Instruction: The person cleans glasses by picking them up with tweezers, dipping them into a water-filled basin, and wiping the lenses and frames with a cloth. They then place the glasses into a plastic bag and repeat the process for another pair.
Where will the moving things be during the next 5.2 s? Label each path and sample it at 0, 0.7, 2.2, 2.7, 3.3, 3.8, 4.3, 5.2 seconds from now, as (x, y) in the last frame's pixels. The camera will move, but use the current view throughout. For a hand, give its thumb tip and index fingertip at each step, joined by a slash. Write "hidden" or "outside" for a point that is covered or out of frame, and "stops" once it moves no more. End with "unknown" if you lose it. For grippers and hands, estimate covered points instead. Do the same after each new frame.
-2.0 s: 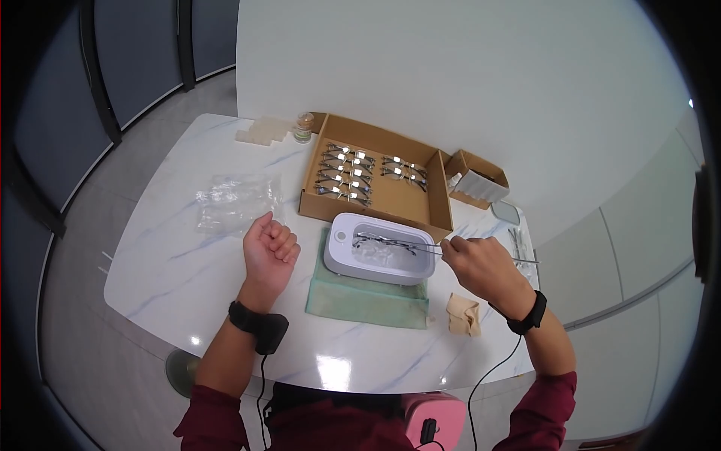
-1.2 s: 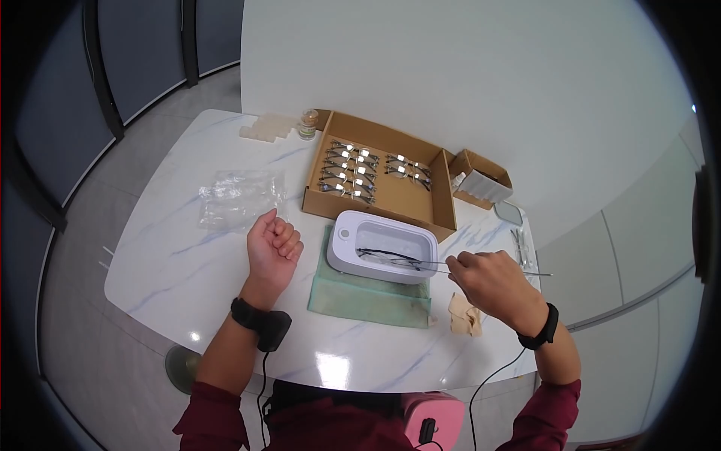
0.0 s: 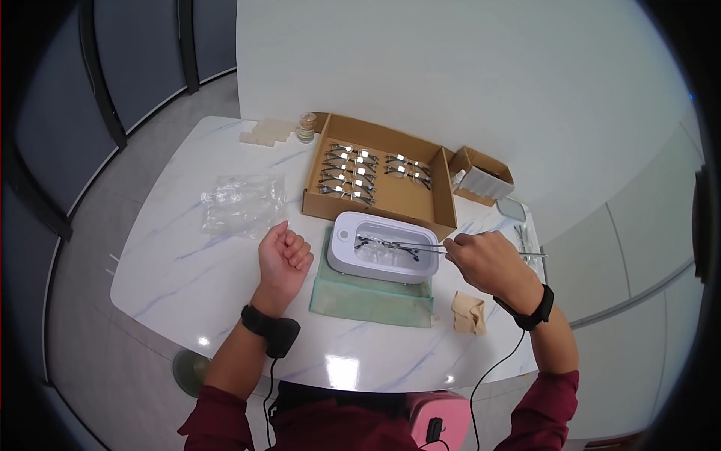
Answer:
right hand: (465, 255)/(455, 246) (469, 260)/(461, 254) (465, 264)/(460, 259) (465, 266)/(462, 263) (464, 260)/(460, 254) (464, 259)/(457, 251) (468, 269)/(460, 261) (466, 260)/(458, 253)

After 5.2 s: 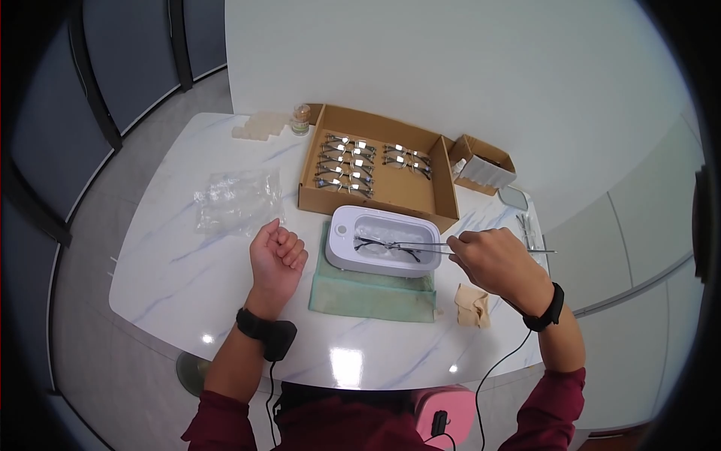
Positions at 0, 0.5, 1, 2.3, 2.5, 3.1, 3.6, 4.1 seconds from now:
right hand: (470, 254)/(461, 246) (471, 259)/(463, 253) (458, 255)/(462, 245) (457, 247)/(460, 237) (472, 257)/(464, 253) (459, 248)/(463, 240) (461, 240)/(461, 240) (464, 253)/(463, 252)

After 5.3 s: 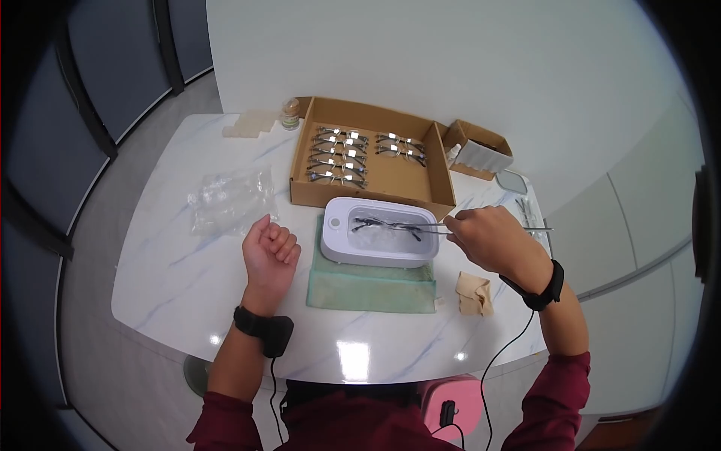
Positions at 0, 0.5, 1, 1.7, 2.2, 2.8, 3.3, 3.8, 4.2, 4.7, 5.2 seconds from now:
long metal tweezers: (444, 227) (445, 226) (441, 233) (447, 256) (442, 240) (447, 234) (449, 232) (449, 225) (445, 234) (443, 223) (446, 235)
dark-framed eyeglasses: (386, 225) (387, 228) (384, 224) (387, 239) (384, 226) (387, 222) (386, 225) (383, 232) (386, 234) (382, 229) (386, 240)
right hand: (459, 234)/(461, 232) (460, 233)/(463, 230) (462, 243)/(459, 237) (460, 267)/(466, 257) (464, 247)/(461, 242) (458, 247)/(466, 237) (462, 245)/(465, 235) (460, 237)/(459, 229) (458, 244)/(460, 234) (452, 230)/(458, 225) (458, 243)/(464, 237)

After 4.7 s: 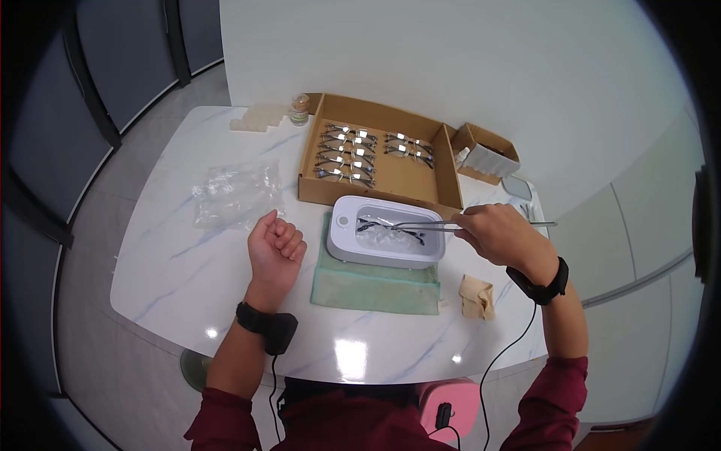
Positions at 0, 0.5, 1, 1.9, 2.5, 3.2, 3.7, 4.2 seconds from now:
long metal tweezers: (452, 225) (455, 237) (455, 232) (472, 257) (478, 250) (469, 260) (475, 253) (478, 252)
dark-framed eyeglasses: (391, 229) (394, 240) (394, 223) (409, 210) (416, 197) (405, 216) (413, 203) (422, 206)
right hand: (461, 233)/(466, 228) (467, 246)/(473, 240) (466, 245)/(468, 234) (489, 278)/(488, 251) (490, 273)/(490, 246) stops

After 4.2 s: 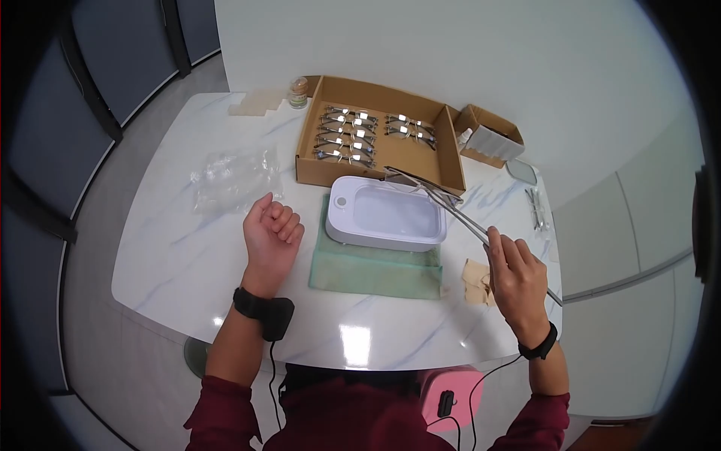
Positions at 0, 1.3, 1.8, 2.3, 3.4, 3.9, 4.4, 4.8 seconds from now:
long metal tweezers: (481, 235) (438, 300) (435, 298) (431, 300) (436, 294) (446, 293) (500, 236) (483, 235)
dark-framed eyeglasses: (422, 186) (374, 265) (372, 264) (364, 270) (372, 265) stops
right hand: (494, 254)/(494, 229) (460, 317)/(451, 290) (450, 311)/(444, 291) (446, 310)/(441, 290) (453, 306)/(447, 284) (459, 305)/(457, 284) (504, 251)/(508, 240) (486, 244)/(487, 234)

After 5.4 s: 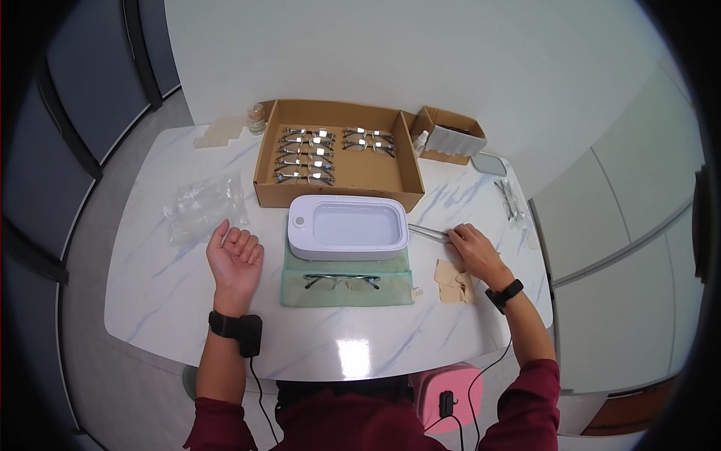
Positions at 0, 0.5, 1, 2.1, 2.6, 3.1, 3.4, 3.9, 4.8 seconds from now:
beige cleaning cloth: (454, 282) (454, 282) (454, 282) (454, 282) (452, 281) (464, 291) (465, 299) (393, 324) (390, 333)
right hand: (452, 245)/(452, 235) (449, 248)/(449, 230) (359, 289)/(357, 283) (341, 292)/(345, 286) (462, 286)/(468, 284) (490, 284)/(490, 285) (477, 292)/(472, 304) (398, 319)/(383, 314) (395, 342)/(386, 307)

